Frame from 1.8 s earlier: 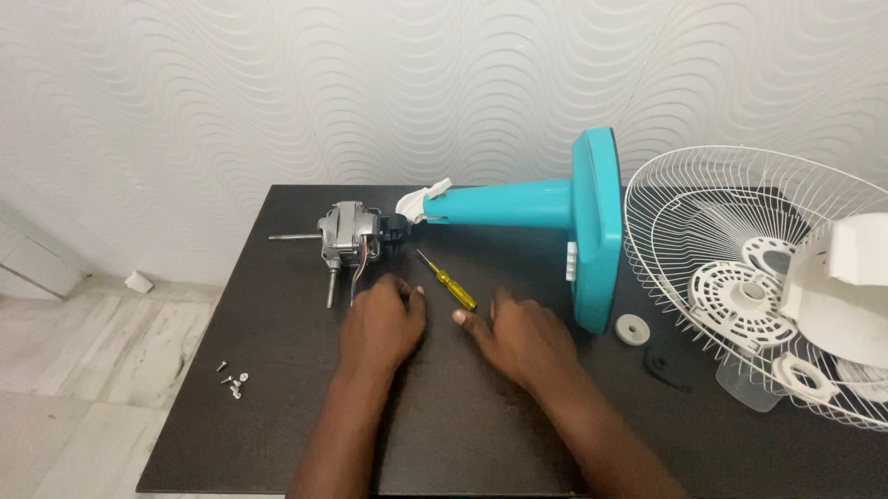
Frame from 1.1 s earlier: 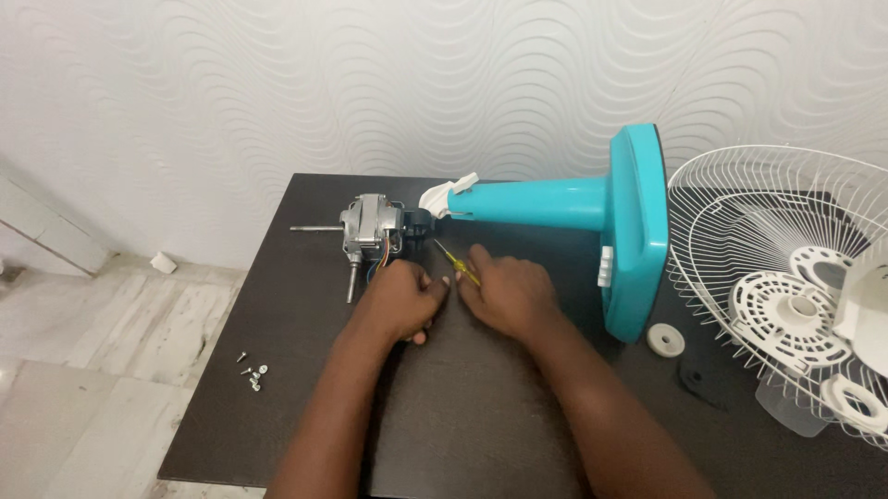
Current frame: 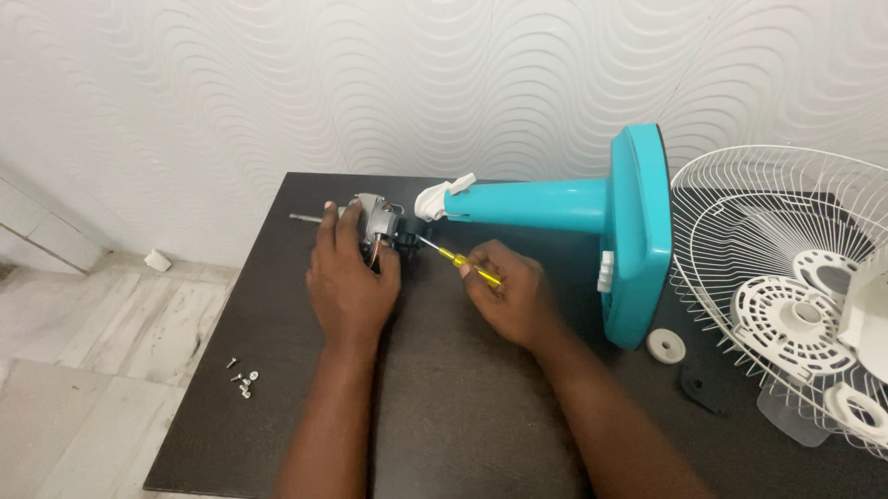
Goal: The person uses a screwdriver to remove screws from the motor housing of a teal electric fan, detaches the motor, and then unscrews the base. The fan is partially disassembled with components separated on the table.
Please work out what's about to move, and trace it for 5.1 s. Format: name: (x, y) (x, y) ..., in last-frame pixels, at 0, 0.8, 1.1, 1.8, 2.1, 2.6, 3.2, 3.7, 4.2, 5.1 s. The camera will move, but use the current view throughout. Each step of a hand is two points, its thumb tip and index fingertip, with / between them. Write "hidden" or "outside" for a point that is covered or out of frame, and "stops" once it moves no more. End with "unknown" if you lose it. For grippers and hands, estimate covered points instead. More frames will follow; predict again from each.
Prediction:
yellow-handled screwdriver: (462, 262) (444, 268) (441, 267) (448, 268) stops
left hand: (381, 248)/(350, 206) (387, 247)/(346, 204) (388, 246)/(346, 210) (392, 248)/(351, 213) (392, 250)/(350, 212) (397, 255)/(354, 209) (400, 257)/(352, 219) (397, 255)/(351, 214) (410, 262)/(354, 214) (404, 249)/(356, 211)
right hand: (465, 271)/(473, 264) (447, 273)/(454, 266) (451, 275)/(456, 272) (453, 275)/(460, 275) (454, 272)/(462, 282) (459, 267)/(457, 296) (444, 278)/(452, 277) (452, 286)/(444, 249) (449, 285)/(450, 242) (445, 273)/(453, 240)

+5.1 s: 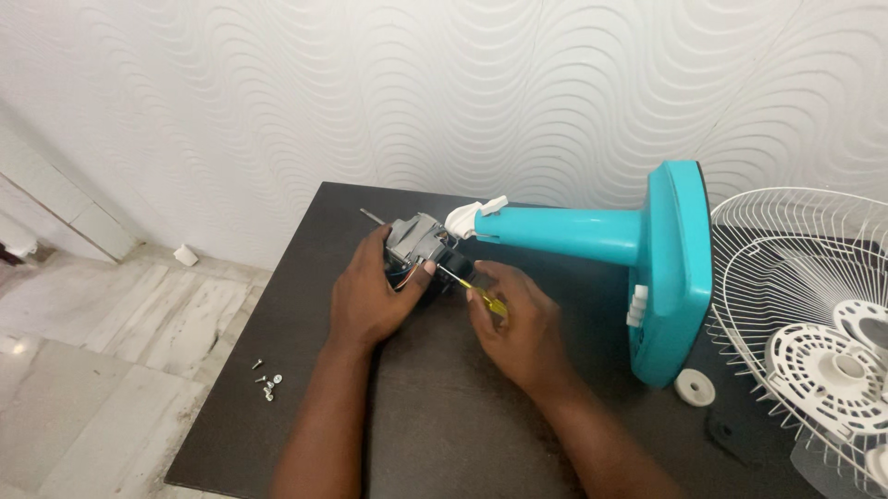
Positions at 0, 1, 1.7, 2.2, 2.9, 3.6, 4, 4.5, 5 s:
left hand: (432, 263)/(386, 222) (425, 270)/(408, 230) (430, 273)/(430, 257) (431, 268)/(408, 221) (433, 270)/(412, 227) stops

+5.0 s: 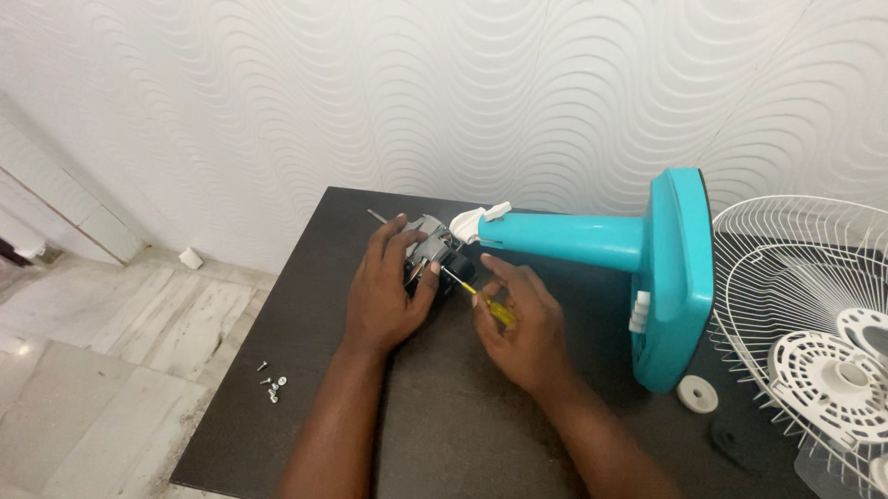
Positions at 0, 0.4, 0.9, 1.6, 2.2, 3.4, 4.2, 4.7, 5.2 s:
left hand: (433, 264)/(417, 231) (437, 275)/(430, 249) (442, 276)/(443, 261) stops

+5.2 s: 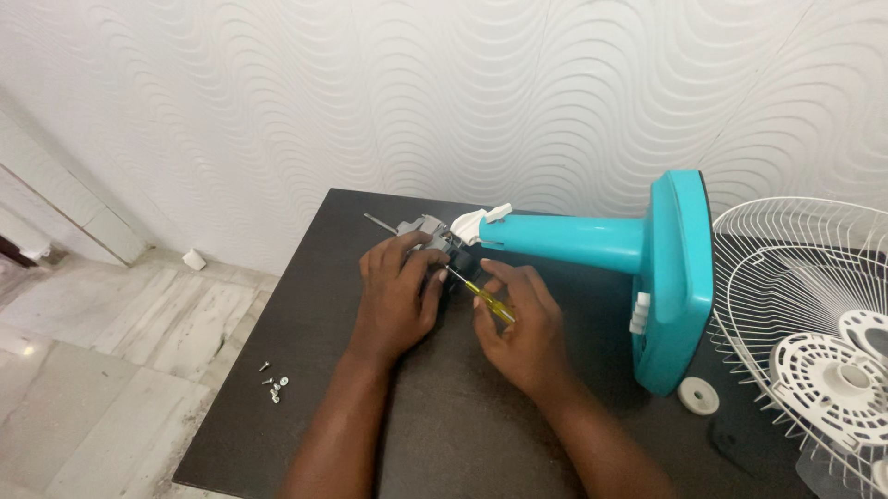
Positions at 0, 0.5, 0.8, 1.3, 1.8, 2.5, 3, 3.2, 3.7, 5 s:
yellow-handled screwdriver: (480, 292) (481, 294) (481, 294) (484, 296) (482, 297) (466, 317) (473, 330) (473, 330) (473, 330) (464, 326)
small silver screw: hidden hidden hidden hidden hidden hidden (465, 293) (465, 289) (473, 296) (420, 326)
left hand: (442, 275)/(442, 258) (442, 275)/(446, 260) (442, 273)/(446, 260) (438, 274)/(447, 262) (434, 269)/(442, 260) (445, 277)/(455, 271) (462, 289)/(470, 281) (464, 288)/(464, 273) (467, 303)/(467, 294) (454, 355)/(441, 329)
right hand: (480, 304)/(486, 262) (482, 300)/(490, 261) (483, 300)/(489, 259) (485, 303)/(491, 261) (488, 301)/(496, 263) (471, 320)/(473, 290) (471, 301)/(476, 294) (475, 303)/(481, 296) (478, 304)/(483, 292) (465, 332)/(468, 316)

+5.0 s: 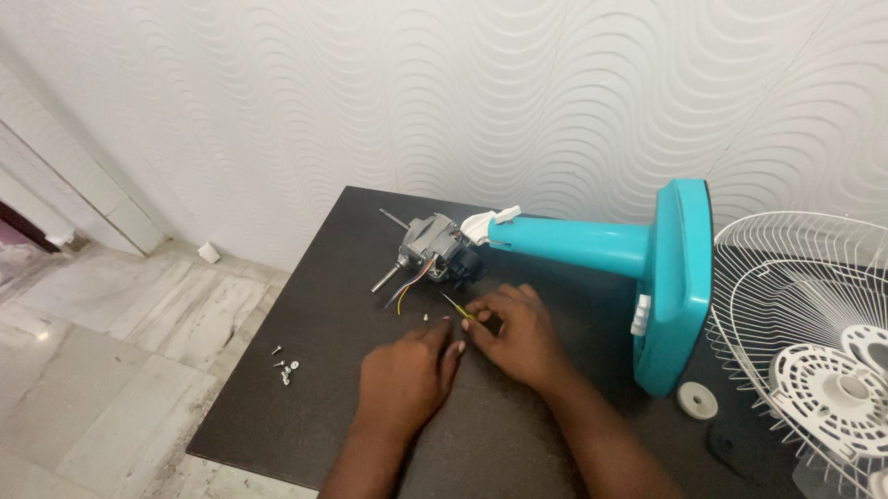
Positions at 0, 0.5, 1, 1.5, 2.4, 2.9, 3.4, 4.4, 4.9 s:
yellow-handled screwdriver: (469, 319) (470, 318) (468, 316) (468, 315) (467, 315) (468, 314) (465, 314) (478, 303) (482, 302)
small silver screw: (426, 317) (413, 317) (386, 324) (357, 333) (307, 362) (295, 362) hidden hidden hidden
left hand: (458, 346)/(447, 322) (439, 337)/(419, 308) (416, 345)/(391, 318) (386, 356)/(364, 331) (338, 379)/(315, 353) (322, 389)/(305, 371) (360, 383)/(335, 360) (397, 281)/(388, 307) (406, 284)/(389, 296)
right hand: (470, 325)/(473, 311) (472, 324)/(473, 311) (472, 325)/(474, 310) (472, 325)/(475, 312) (472, 323)/(473, 312) (472, 324)/(473, 312) (468, 323)/(471, 310) (481, 315)/(478, 296) (479, 309)/(483, 301)

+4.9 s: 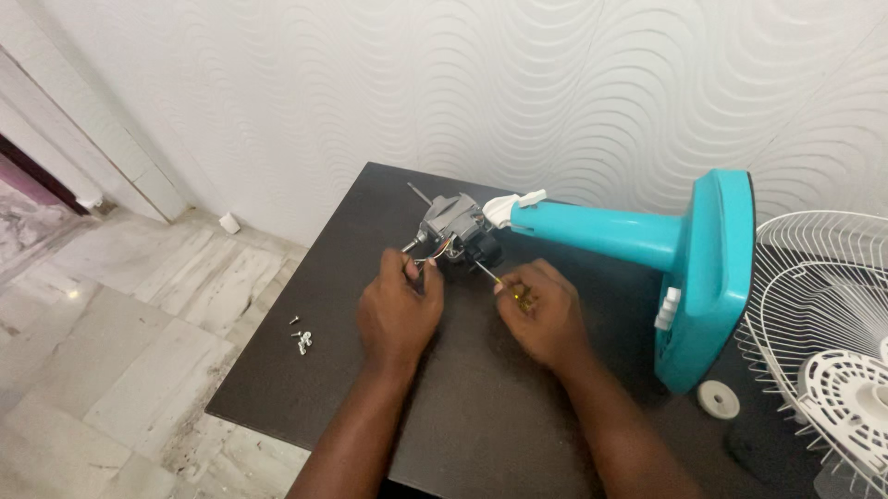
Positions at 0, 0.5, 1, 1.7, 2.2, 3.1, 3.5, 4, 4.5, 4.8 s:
yellow-handled screwdriver: (506, 286) (506, 284) (514, 274) (528, 270) (524, 277) (548, 266) (524, 273) (514, 277) (487, 288) (481, 290)
grey metal fan motor: (455, 227) (455, 226) (455, 227) (462, 224) (477, 242) (474, 251) (465, 249) (443, 243) (429, 234) (431, 237)
left hand: (430, 263)/(412, 274) (431, 261)/(418, 294) (460, 278)/(447, 255) (445, 254)/(448, 246) (462, 273)/(464, 263) (462, 249)/(410, 205) (469, 255)/(434, 222) (455, 247)/(418, 221) (433, 229)/(401, 217) (440, 236)/(404, 219)
right hand: (501, 292)/(506, 285) (500, 289)/(507, 283) (503, 288)/(511, 278) (503, 287)/(518, 251) (495, 285)/(509, 245) (516, 265)/(511, 254) (502, 275)/(511, 248) (485, 293)/(498, 253) (492, 304)/(486, 278) (480, 301)/(483, 283)

